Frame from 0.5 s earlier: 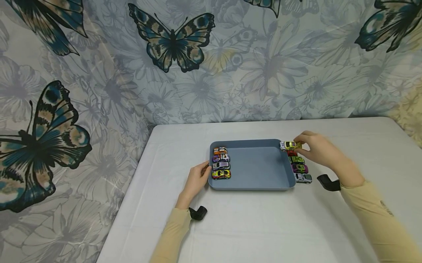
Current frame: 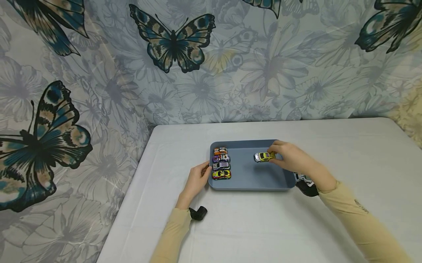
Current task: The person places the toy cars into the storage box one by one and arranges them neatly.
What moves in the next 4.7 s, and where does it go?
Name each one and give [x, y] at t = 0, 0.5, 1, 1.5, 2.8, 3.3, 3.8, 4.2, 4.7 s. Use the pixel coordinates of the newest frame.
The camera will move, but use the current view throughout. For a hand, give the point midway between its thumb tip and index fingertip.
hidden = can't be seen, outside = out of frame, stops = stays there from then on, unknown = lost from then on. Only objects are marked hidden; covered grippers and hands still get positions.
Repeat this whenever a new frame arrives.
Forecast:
yellow and white toy car: [264, 157] [242, 172] [231, 180] [225, 182] stops
right hand: [275, 160] [252, 174] [241, 181] [235, 184] [234, 181] [262, 170] [296, 169] [308, 175] [311, 179]

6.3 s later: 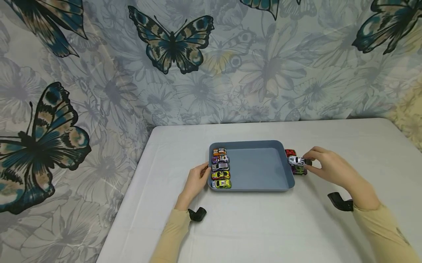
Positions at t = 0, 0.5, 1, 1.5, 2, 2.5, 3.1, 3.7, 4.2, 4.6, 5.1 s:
white toy car: [297, 161] [275, 153] [258, 153] [248, 152] [243, 152] stops
right hand: [310, 165] [287, 156] [269, 154] [258, 154] [252, 154] [250, 152] [251, 151] [278, 149] [301, 160] [307, 168] [308, 171]

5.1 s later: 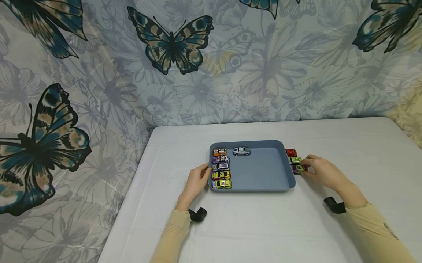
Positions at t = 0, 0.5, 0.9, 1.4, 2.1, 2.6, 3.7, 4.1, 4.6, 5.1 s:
magenta and green toy car: [299, 169] [300, 168] [301, 164] [289, 154] [262, 151] [251, 153] [242, 157] stops
right hand: [308, 171] [309, 171] [314, 166] [302, 157] [274, 153] [262, 156] [252, 159] [251, 159] [266, 155] [291, 157]

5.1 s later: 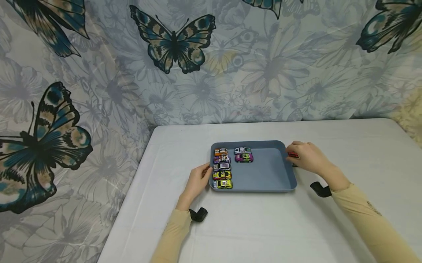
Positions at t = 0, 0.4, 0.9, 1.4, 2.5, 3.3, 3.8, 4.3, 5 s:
lime green toy car: [298, 163] [298, 163] [299, 162] [298, 162] [285, 149] [260, 155] [249, 161] [246, 164] [244, 165]
right hand: [292, 158] [302, 159] [306, 162] [306, 163] [296, 151] [269, 157] [258, 164] [255, 166] [254, 167]

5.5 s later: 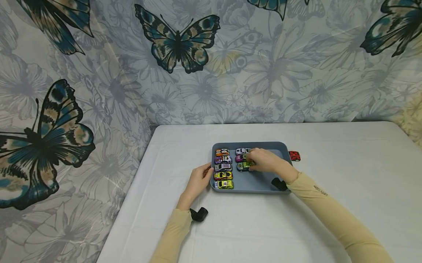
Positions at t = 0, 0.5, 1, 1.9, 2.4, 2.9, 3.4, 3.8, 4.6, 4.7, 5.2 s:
red toy car: [295, 156] [295, 156] [295, 155] [294, 155] [294, 156] [295, 156] [297, 152] [296, 147] [274, 156] [271, 158] [260, 167]
right hand: [255, 169] [261, 158] [288, 150] [301, 154] [300, 156] [301, 157] [306, 154] [304, 149] [282, 159] [279, 161] [267, 169]

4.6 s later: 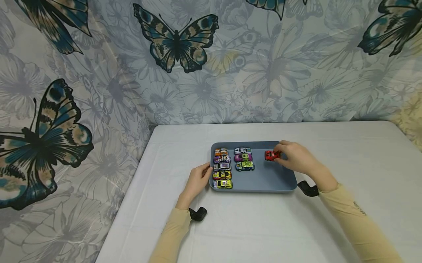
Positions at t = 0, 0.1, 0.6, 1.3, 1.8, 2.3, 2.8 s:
red toy car: [272, 156] [270, 158] [259, 166] [249, 173] [245, 175] stops
right hand: [281, 158] [278, 160] [266, 168] [256, 175] [253, 177] [252, 178] [251, 174]

